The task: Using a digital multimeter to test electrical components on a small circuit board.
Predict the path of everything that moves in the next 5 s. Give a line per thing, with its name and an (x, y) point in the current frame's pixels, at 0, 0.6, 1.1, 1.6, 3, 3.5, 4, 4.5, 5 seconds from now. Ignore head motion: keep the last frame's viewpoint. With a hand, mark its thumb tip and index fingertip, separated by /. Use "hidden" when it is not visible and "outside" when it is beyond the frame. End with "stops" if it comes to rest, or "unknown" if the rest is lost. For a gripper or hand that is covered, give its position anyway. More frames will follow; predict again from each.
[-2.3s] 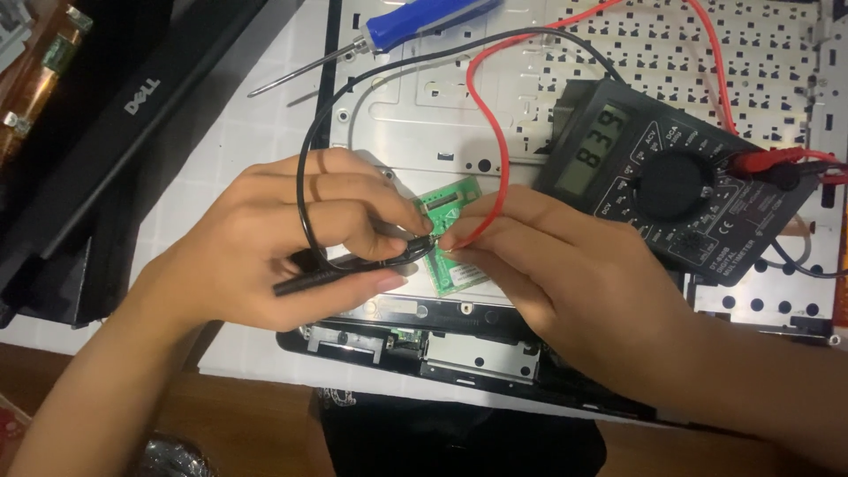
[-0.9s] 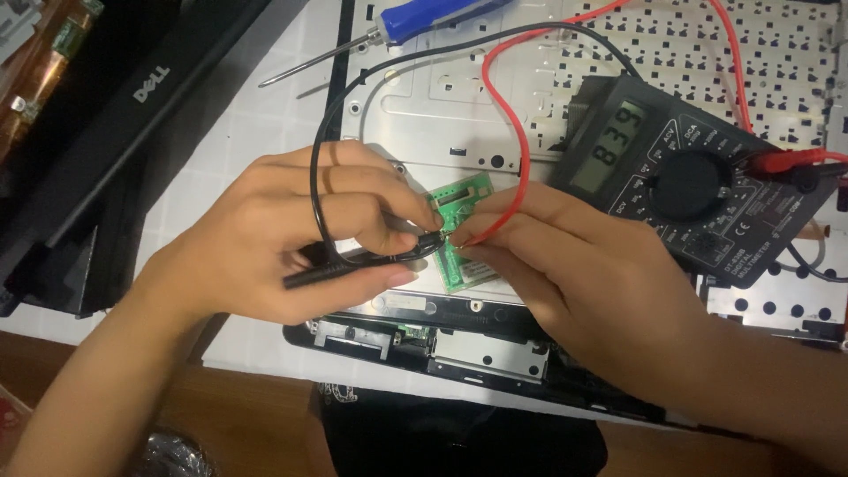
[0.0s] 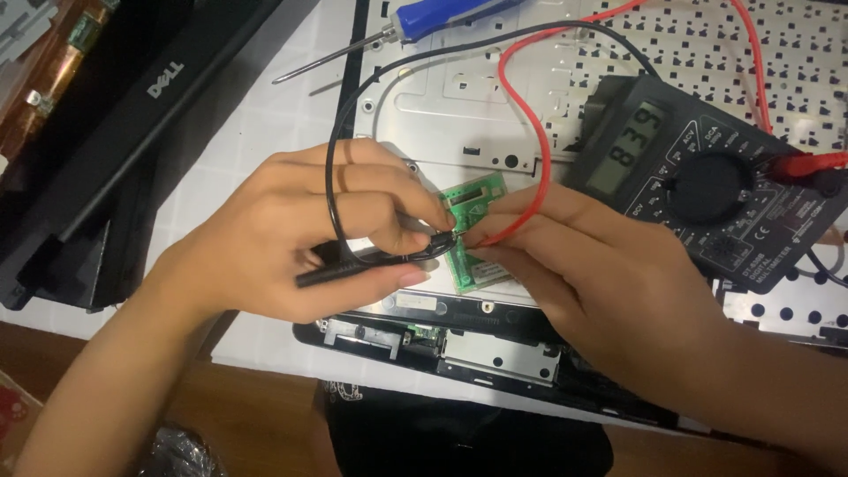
red multimeter test lead: (533, 209) (538, 212) (544, 208) (678, 142) (567, 206) (540, 215) (556, 217) (556, 215) (538, 208)
right hand: (495, 256)/(475, 232) (502, 256)/(479, 234) (500, 249)/(482, 236) (540, 217)/(518, 206) (520, 253)/(512, 240) (521, 260)/(510, 250) (525, 257)/(514, 255) (522, 254)/(512, 248) (512, 255)/(514, 252)

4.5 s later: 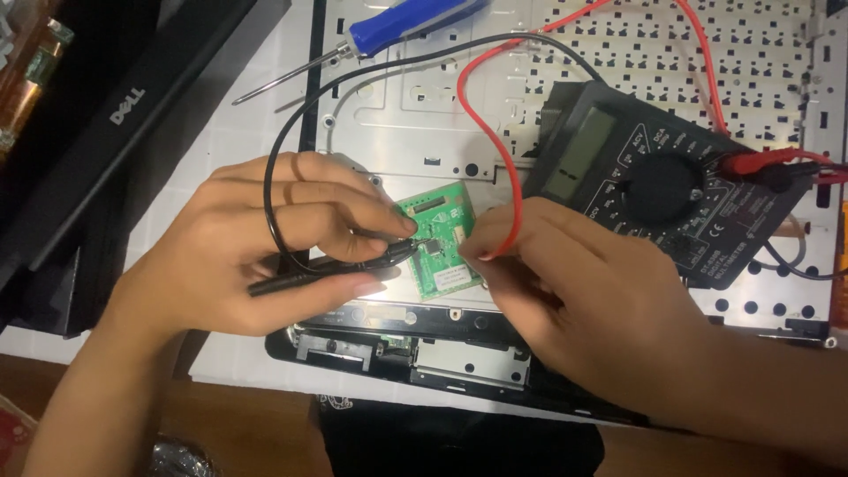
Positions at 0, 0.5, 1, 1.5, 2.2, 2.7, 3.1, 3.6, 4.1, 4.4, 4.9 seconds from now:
red multimeter test lead: (517, 221) (500, 215) (515, 220) (526, 218) (530, 221) (512, 221) (511, 220) (509, 218) (499, 216) (497, 217) (522, 207)
right hand: (488, 261)/(475, 256) (477, 263)/(478, 260) (489, 257)/(483, 261) (477, 260)/(478, 257) (490, 269)/(476, 245) (495, 278)/(499, 261) (495, 277)/(500, 266) (494, 276)/(501, 269) (492, 271)/(471, 243) (491, 272)/(471, 244) (495, 259)/(480, 225)

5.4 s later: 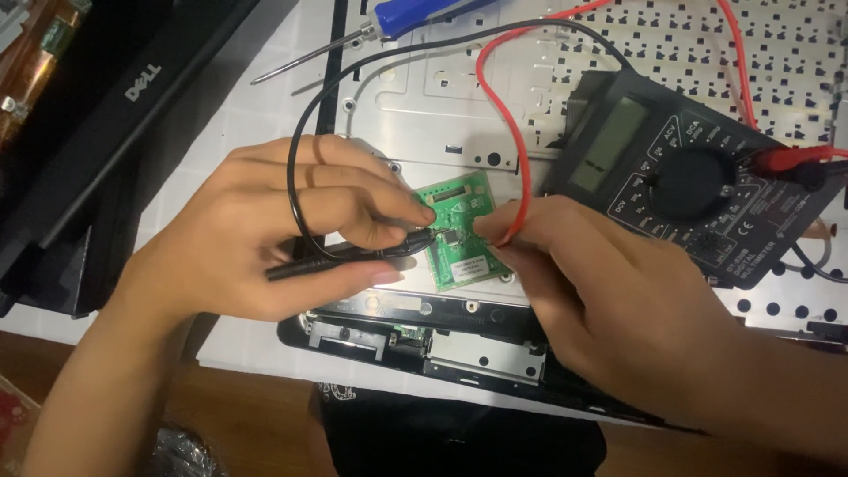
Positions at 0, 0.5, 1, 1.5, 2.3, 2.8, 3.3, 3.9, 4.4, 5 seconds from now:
red multimeter test lead: (525, 207) (513, 211) (532, 216) (548, 218) (544, 213) (566, 196) (559, 188) (556, 183) (556, 185) (558, 192)
right hand: (507, 261)/(489, 227) (509, 266)/(486, 237) (509, 265)/(497, 245) (519, 258)/(505, 260) (506, 266)/(500, 256) (507, 264)/(489, 251) (514, 239)/(500, 246) (512, 243)/(492, 246) (511, 257)/(489, 236) (511, 247)/(503, 224)

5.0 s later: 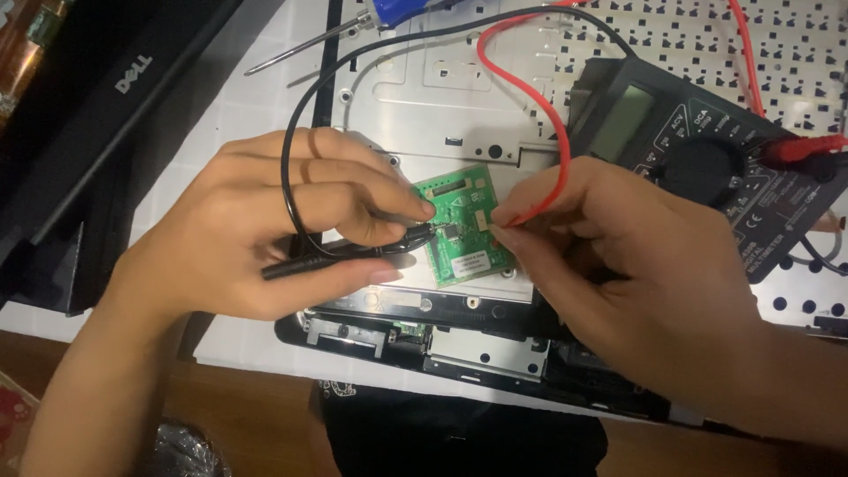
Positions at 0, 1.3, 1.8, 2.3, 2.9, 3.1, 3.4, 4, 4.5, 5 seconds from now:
red multimeter test lead: (560, 186) (567, 210) (571, 205) (569, 202) (565, 202) (562, 207) (559, 208) (556, 211) (549, 203) (563, 209)
right hand: (513, 242)/(505, 218) (512, 252)/(502, 250) (503, 253)/(503, 236) (503, 251)/(503, 234) (504, 252)/(503, 235) (509, 257)/(501, 245) (514, 255)/(499, 250) (513, 255)/(501, 254) (500, 248)/(497, 244) (507, 250)/(502, 251)

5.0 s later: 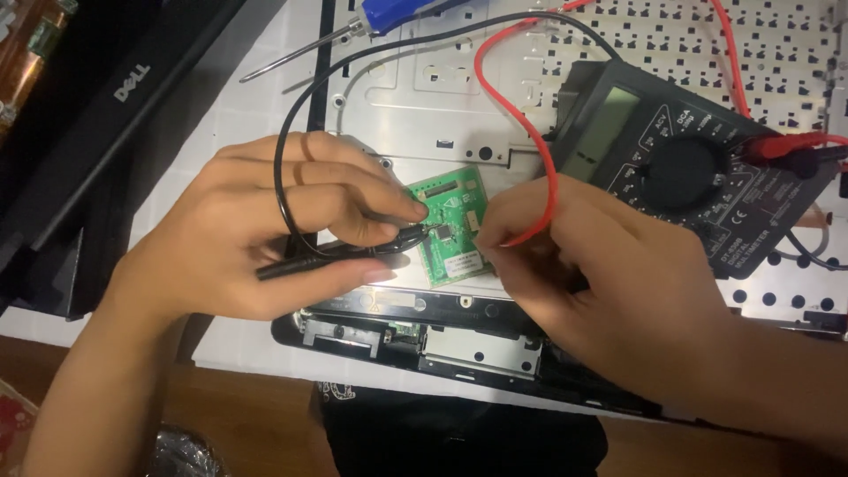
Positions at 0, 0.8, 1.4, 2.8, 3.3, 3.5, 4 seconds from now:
red multimeter test lead: (551, 208) (580, 200) (583, 203) (570, 230) (585, 198) (582, 198) (573, 204)
right hand: (498, 250)/(492, 250) (499, 243)/(470, 227) (495, 243)/(485, 227) (489, 255)/(486, 252) (494, 239)/(489, 226) stops

